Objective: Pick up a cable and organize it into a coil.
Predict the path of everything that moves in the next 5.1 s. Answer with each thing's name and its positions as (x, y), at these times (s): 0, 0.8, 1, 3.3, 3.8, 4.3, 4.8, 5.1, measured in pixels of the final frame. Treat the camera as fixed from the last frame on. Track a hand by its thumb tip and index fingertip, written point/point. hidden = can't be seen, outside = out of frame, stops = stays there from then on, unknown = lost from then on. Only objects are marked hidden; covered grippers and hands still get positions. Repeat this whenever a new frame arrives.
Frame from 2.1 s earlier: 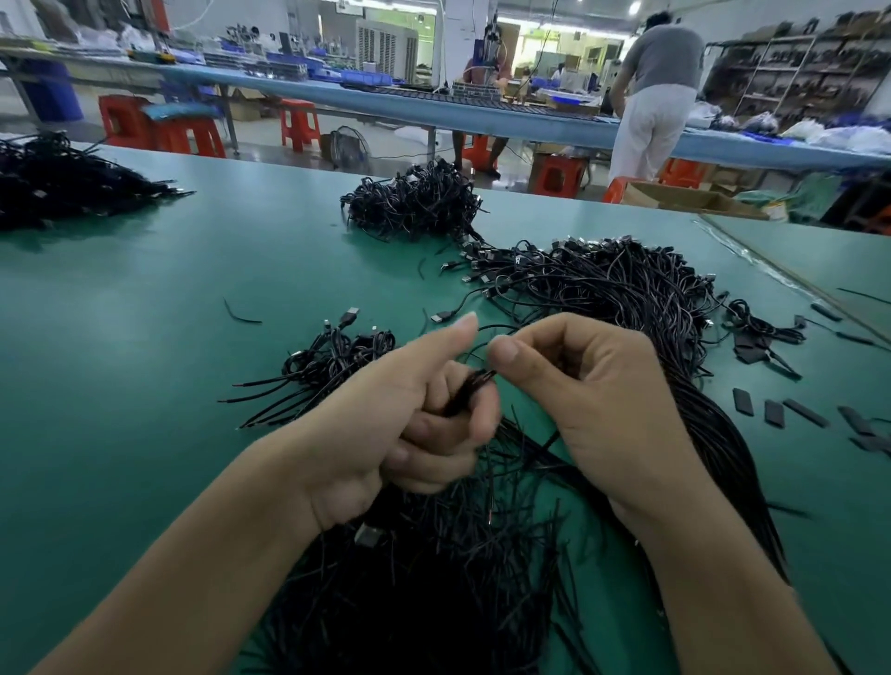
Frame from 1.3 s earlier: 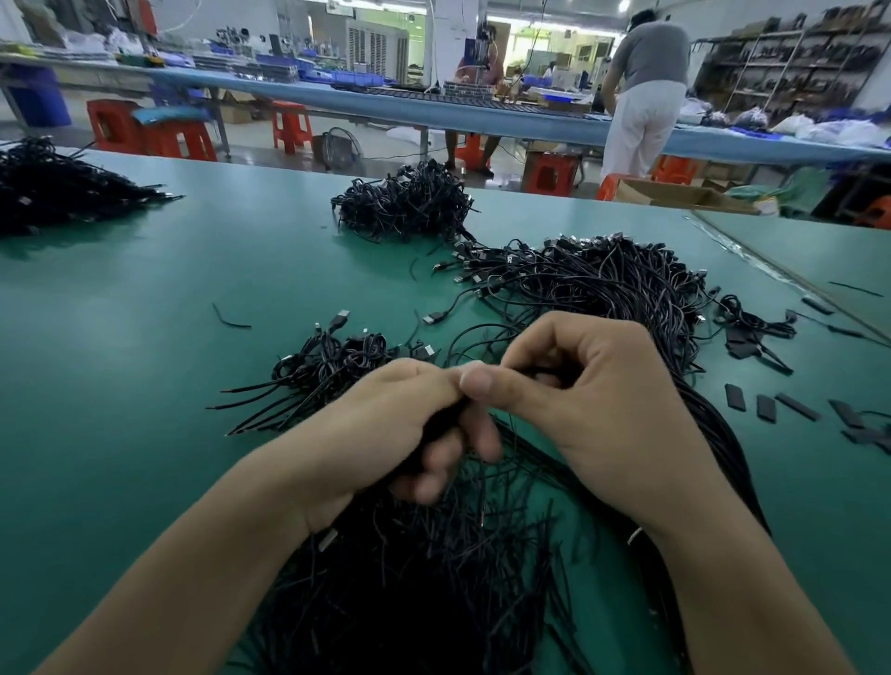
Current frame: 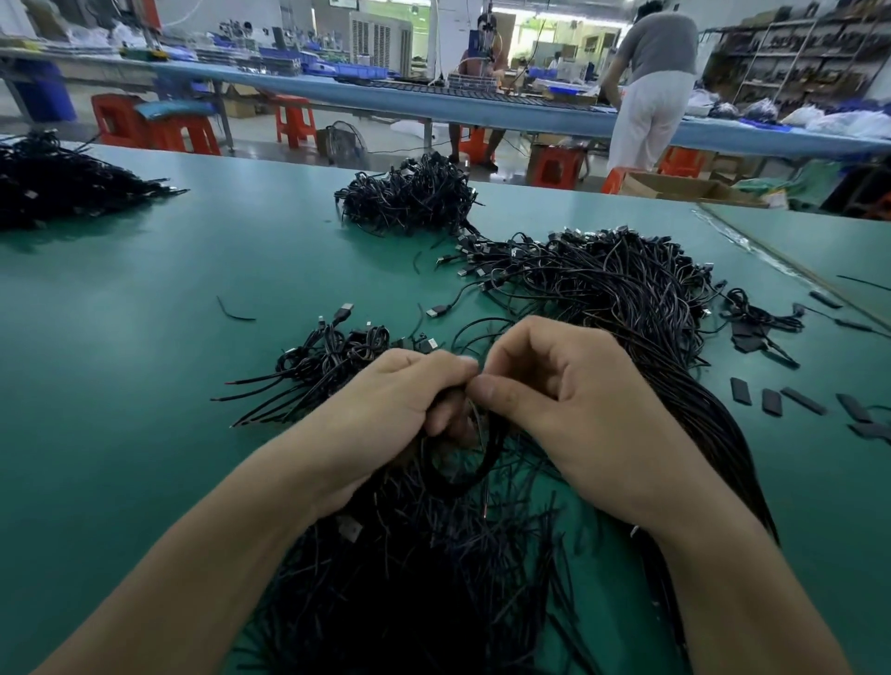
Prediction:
black USB cable: (459, 452) (414, 351) (423, 356) (432, 408) (455, 451) (452, 405) (480, 349) (484, 324)
left hand: (487, 355)/(436, 426) (413, 305)/(385, 388) (418, 311)/(385, 393) (446, 366)/(435, 429) (502, 515)/(464, 480) (475, 433)/(487, 400) (478, 360)/(498, 334) (492, 346)/(504, 335)
right hand: (464, 382)/(483, 387) (438, 446)/(481, 450) (400, 494)/(445, 491) (437, 385)/(439, 400) (447, 419)/(445, 406) (476, 363)/(476, 365) (487, 349)/(467, 361) (497, 342)/(478, 358)

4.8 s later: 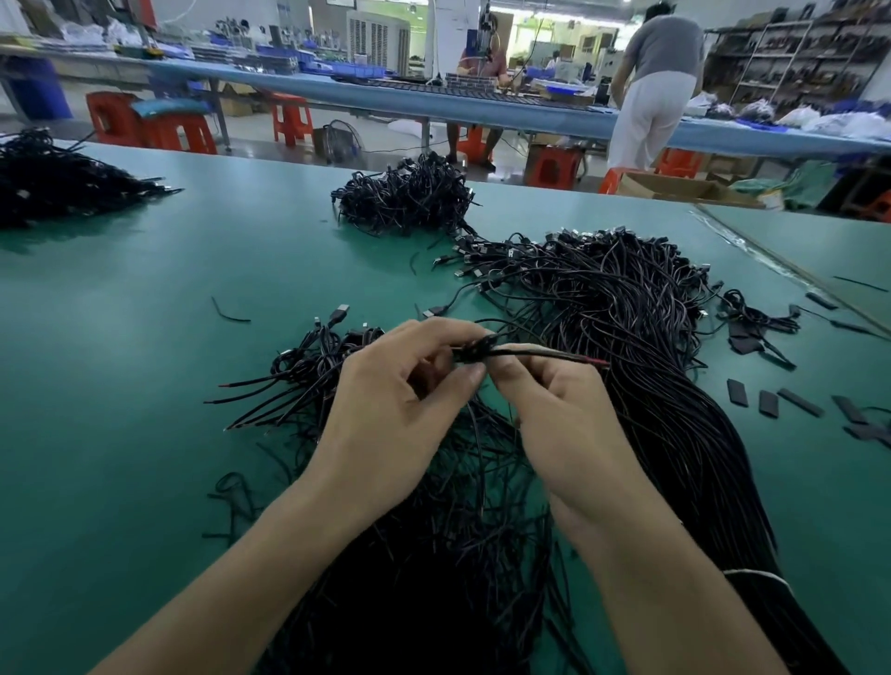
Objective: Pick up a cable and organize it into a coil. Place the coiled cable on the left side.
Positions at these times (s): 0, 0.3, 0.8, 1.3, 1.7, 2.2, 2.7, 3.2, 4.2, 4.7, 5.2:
black USB cable: (476, 352) (480, 328) (451, 350) (474, 376) (488, 325) (473, 365) (388, 339) (340, 325) hidden hidden hidden
black USB cable: hidden hidden hidden hidden hidden hidden hidden hidden (342, 384) (416, 315) (488, 398)
left hand: (475, 363)/(495, 338) (488, 349)/(500, 338) (457, 374)/(460, 363) (479, 346)/(474, 358) (459, 336)/(509, 364) (484, 386)/(499, 354) (367, 344)/(393, 320) (315, 376)/(363, 315) (417, 384)/(432, 391) (335, 257)/(369, 366) (482, 406)/(474, 401)
right hand: (483, 352)/(464, 365) (493, 345)/(474, 361) (464, 363)/(460, 378) (483, 359)/(474, 382) (486, 343)/(479, 351) (477, 368)/(465, 381) (566, 359)/(550, 345) (557, 448)/(559, 441) (372, 378)/(338, 375) (533, 317)/(515, 330) (479, 317)/(409, 363)

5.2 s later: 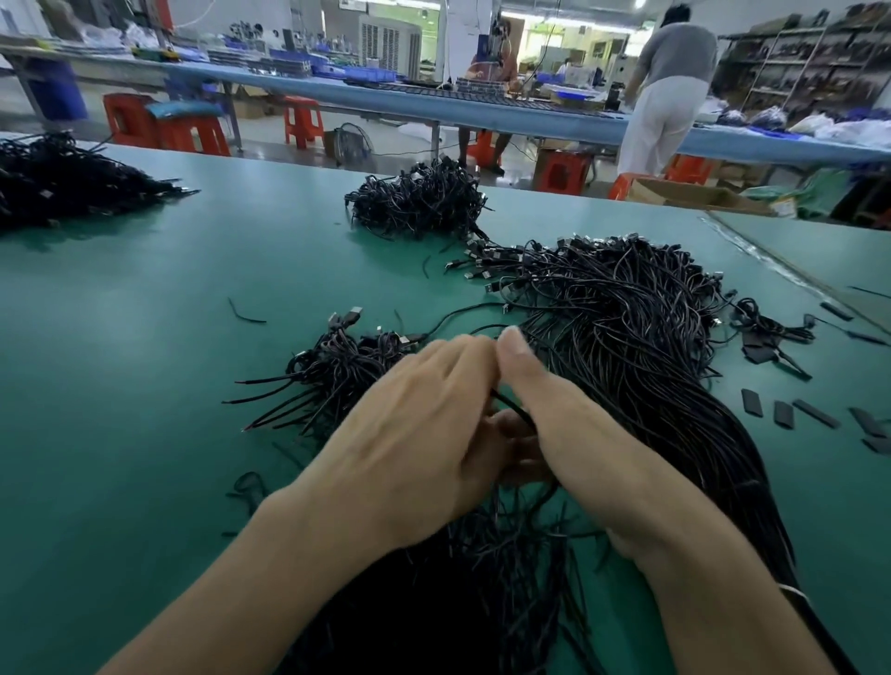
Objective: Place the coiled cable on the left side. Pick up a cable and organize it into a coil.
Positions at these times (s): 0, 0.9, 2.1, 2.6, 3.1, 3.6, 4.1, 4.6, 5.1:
black USB cable: (510, 405) (465, 352) (494, 393) (432, 398) (469, 434) (426, 383) (476, 399) (465, 431) (452, 385)
left hand: (504, 412)/(496, 407) (448, 315)/(430, 352) (476, 365)/(519, 403) (433, 288)/(481, 324) (496, 362)/(514, 454) (425, 285)/(474, 297) (486, 338)/(443, 419) (495, 340)/(532, 387) (455, 321)/(454, 425)
right hand: (504, 325)/(430, 368) (513, 317)/(467, 377) (466, 389)/(480, 423) (467, 369)/(488, 438) (473, 383)/(511, 410) (435, 422)/(448, 466) (482, 370)/(493, 374) (473, 375)/(490, 387) (470, 373)/(474, 366)

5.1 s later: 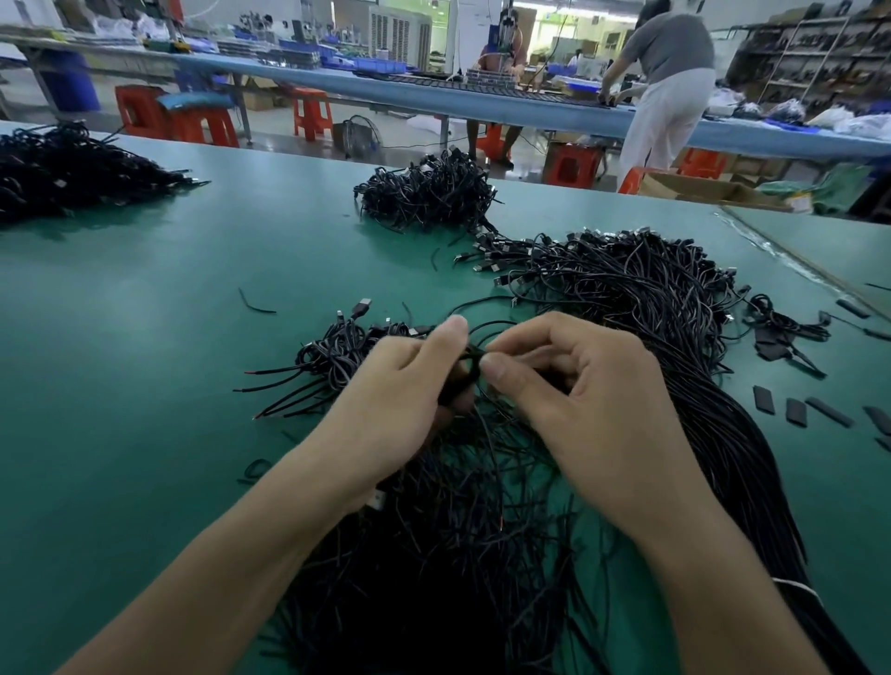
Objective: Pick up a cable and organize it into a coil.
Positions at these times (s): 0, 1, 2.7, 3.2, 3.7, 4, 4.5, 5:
black USB cable: (462, 376) (449, 350) (454, 349) (438, 360) (452, 402) (469, 427) (473, 435) (496, 326)
left hand: (466, 311)/(464, 415) (444, 293)/(400, 376) (428, 271)/(505, 321) (431, 286)/(435, 377) (462, 361)/(458, 408) (552, 489)/(489, 449) (526, 494)/(497, 474) (499, 335)/(520, 331)
right hand: (481, 363)/(485, 356) (427, 459)/(469, 479) (479, 365)/(466, 350) (442, 357)/(419, 345) (451, 380)/(456, 394) (469, 400)/(471, 402) (460, 399)/(467, 408) (514, 322)/(496, 350)

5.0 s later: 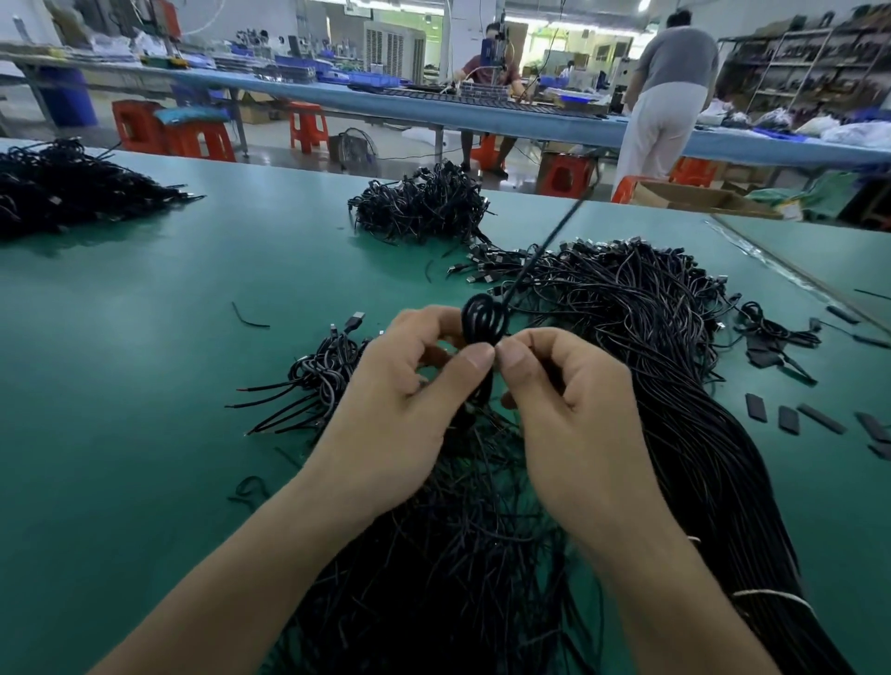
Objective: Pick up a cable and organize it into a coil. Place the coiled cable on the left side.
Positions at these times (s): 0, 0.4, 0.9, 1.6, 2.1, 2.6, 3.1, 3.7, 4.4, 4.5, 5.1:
black USB cable: (483, 341) (487, 370) (444, 382) (511, 405) (440, 402) (484, 386) (476, 355) (407, 329) hidden hidden hidden
black USB cable: hidden hidden hidden hidden hidden hidden hidden hidden hidden (569, 442) (344, 382)
left hand: (486, 351)/(507, 346) (479, 339)/(515, 356) (442, 340)/(439, 332) (527, 399)/(476, 346) (466, 383)/(480, 368) (498, 353)/(503, 370) (507, 390)/(482, 379) (423, 329)/(400, 372) (425, 367)/(409, 372) (442, 381)/(424, 386) unknown
right hand: (501, 337)/(484, 365) (499, 351)/(472, 381) (460, 360)/(445, 399) (496, 353)/(483, 389) (454, 392)/(455, 410) (499, 344)/(492, 374) (488, 349)/(480, 371) (572, 336)/(560, 336) (589, 456)/(587, 446) (586, 431)/(576, 421) (327, 458)/(293, 465)

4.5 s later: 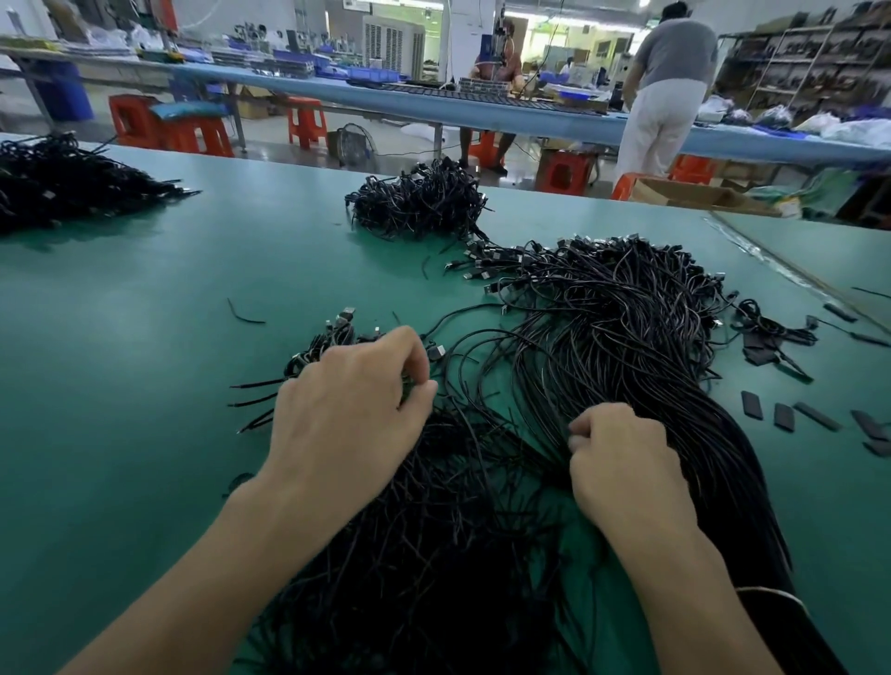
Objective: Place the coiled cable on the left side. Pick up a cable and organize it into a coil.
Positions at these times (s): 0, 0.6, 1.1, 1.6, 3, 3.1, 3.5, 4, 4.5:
black USB cable: (564, 440) (335, 379) (402, 396) (560, 409) (566, 444) (572, 457) (537, 481) stops
right hand: (581, 429)/(571, 419) (317, 456)/(283, 463) (502, 445)/(494, 485) (626, 420)/(594, 393) (696, 458)/(695, 516) (684, 465)/(686, 522) (593, 478)/(579, 456) (561, 484)/(543, 504) (597, 500)/(571, 523)

